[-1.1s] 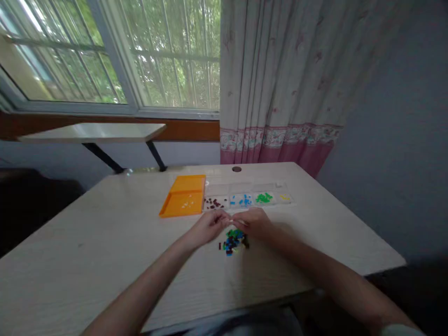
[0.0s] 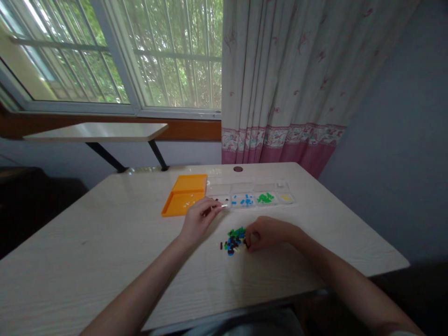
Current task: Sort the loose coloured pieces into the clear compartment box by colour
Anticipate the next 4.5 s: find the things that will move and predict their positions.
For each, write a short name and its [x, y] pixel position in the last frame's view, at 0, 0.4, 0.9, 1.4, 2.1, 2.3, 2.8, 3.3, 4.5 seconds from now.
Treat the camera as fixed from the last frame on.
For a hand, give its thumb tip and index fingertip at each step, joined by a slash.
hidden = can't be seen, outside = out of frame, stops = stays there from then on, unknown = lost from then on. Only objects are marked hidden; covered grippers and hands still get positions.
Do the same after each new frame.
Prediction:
small cream piece: [224, 205] [191, 197] hidden hidden hidden hidden hidden hidden hidden
small brown piece: hidden hidden hidden [245, 238] [240, 229] [240, 226] [225, 207] [223, 206] hidden
small brown piece: hidden hidden hidden hidden hidden hidden hidden [246, 236] [239, 222]
left hand: [221, 209]/[222, 208] [188, 198]/[188, 198] [193, 201]/[193, 200] [225, 222]/[226, 223] [237, 231]/[239, 232] [236, 230]/[238, 230] [219, 211]/[222, 209] [217, 210]/[220, 207] [236, 227]/[238, 224]
right hand: [252, 253]/[249, 247] [251, 250]/[249, 245] [251, 248]/[246, 243] [250, 245]/[247, 242] [244, 232]/[243, 229] [243, 230]/[243, 227] [251, 240]/[249, 234] [251, 238]/[247, 234] [242, 226]/[242, 222]

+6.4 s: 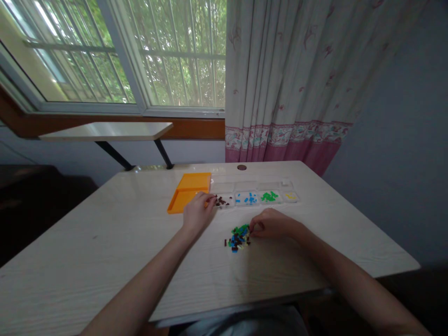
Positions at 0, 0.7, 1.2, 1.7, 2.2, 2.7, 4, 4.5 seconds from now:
small brown piece: [250, 232] [240, 213] [237, 213] [228, 204] hidden hidden hidden hidden
small brown piece: hidden hidden hidden hidden [250, 223] [243, 219] [224, 202] hidden
small green piece: [256, 233] [256, 233] [256, 233] [256, 233] [256, 233] [256, 233] [256, 233] [247, 223]
left hand: [214, 199]/[213, 198] [237, 216]/[240, 216] [233, 214]/[235, 212] [222, 207]/[224, 205] [216, 199]/[217, 199] [236, 219]/[239, 219] [219, 204]/[221, 202] [209, 198]/[210, 197]
right hand: [255, 234]/[251, 232] [243, 216]/[241, 214] [245, 218]/[245, 215] [252, 228]/[251, 226] [254, 223]/[252, 223] [243, 220]/[245, 222] [260, 231]/[256, 231] [248, 222]/[248, 224]

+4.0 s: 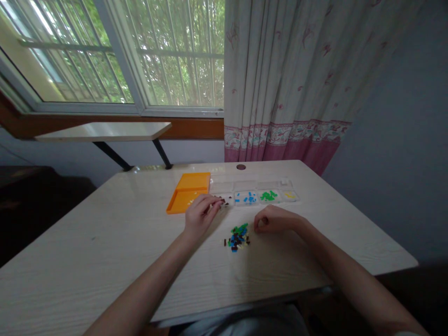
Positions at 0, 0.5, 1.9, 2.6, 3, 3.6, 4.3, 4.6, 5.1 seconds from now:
small green piece: [255, 232] [246, 222] [238, 220] [256, 201] [258, 197] hidden hidden hidden hidden
small brown piece: [225, 242] [225, 242] [225, 242] [225, 242] [225, 238] [230, 215] [238, 215] [240, 214] [227, 204]
left hand: [219, 204]/[221, 202] [209, 198]/[210, 197] [235, 222]/[237, 221] [223, 250]/[225, 242] [221, 242]/[224, 241] [226, 214]/[229, 215] [237, 217]/[237, 217] [237, 217]/[236, 217] [224, 207]/[225, 206]
right hand: [260, 230]/[256, 230] [247, 222]/[248, 223] [240, 223]/[239, 221] [256, 203]/[254, 202] [260, 199]/[258, 198] [271, 190]/[269, 189] [243, 219]/[240, 219] [244, 217]/[242, 218] [248, 222]/[245, 220]

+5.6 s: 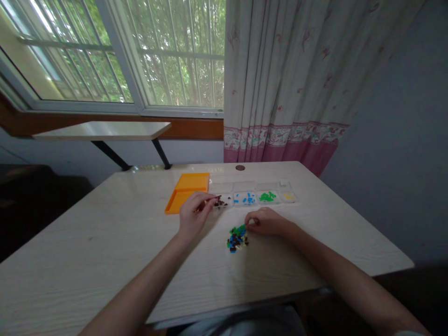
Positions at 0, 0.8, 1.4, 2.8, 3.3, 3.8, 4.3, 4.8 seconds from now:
small green piece: [245, 226] [240, 219] [238, 221] [263, 193] hidden hidden hidden hidden
small cream piece: hidden hidden hidden hidden [237, 214] [237, 216] [235, 212] [226, 205]
left hand: [215, 201]/[216, 199] [230, 212]/[230, 215] [235, 223]/[237, 228] [222, 227]/[225, 230] [236, 216]/[233, 217] [238, 218]/[235, 219] [233, 214]/[233, 214] [225, 207]/[224, 208]
right hand: [250, 227]/[247, 225] [241, 220]/[243, 221] [239, 227]/[239, 220] [265, 195]/[263, 192] [240, 217]/[239, 216] [239, 219]/[238, 218] [243, 219]/[242, 217] [249, 227]/[241, 228]

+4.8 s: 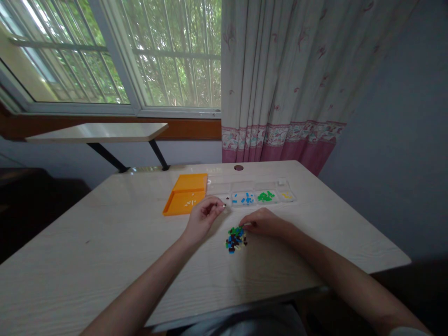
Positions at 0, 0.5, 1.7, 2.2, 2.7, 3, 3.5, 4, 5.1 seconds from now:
small cream piece: [225, 205] [188, 195] hidden hidden hidden hidden hidden hidden hidden
small green piece: hidden [241, 225] [236, 215] [235, 215] [251, 202] [252, 199] hidden hidden hidden
small green piece: hidden hidden hidden hidden hidden hidden [234, 222] [235, 215] [252, 202]
left hand: [223, 208]/[223, 209] [187, 196]/[187, 197] [231, 218]/[235, 217] [231, 218]/[235, 217] [230, 226]/[238, 226] [230, 227]/[236, 229] [231, 223]/[233, 225] [235, 216]/[234, 218] [230, 224]/[233, 223]
right hand: [248, 227]/[240, 228] [245, 226]/[242, 224] [237, 219]/[236, 217] [238, 220]/[237, 216] [251, 204]/[251, 202] [254, 201]/[253, 198] [269, 192]/[268, 188] [237, 219]/[238, 216] [253, 203]/[251, 201]

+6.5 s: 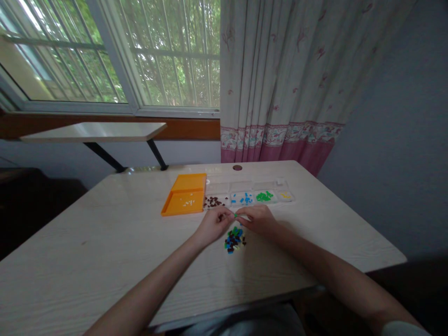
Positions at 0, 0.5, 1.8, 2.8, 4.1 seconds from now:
small green piece: [235, 216] [245, 203] hidden hidden hidden
small blue piece: [242, 225] [241, 225] [234, 220] [253, 196] hidden
small green piece: hidden hidden hidden [235, 228] [234, 217]
left hand: [233, 216]/[234, 219] [229, 225]/[241, 224] [232, 220]/[234, 221] [233, 230]/[235, 230] [234, 217]/[233, 223]
right hand: [238, 218]/[238, 215] [247, 206]/[245, 204] [252, 206]/[250, 205] [256, 198]/[254, 197] [240, 219]/[237, 217]

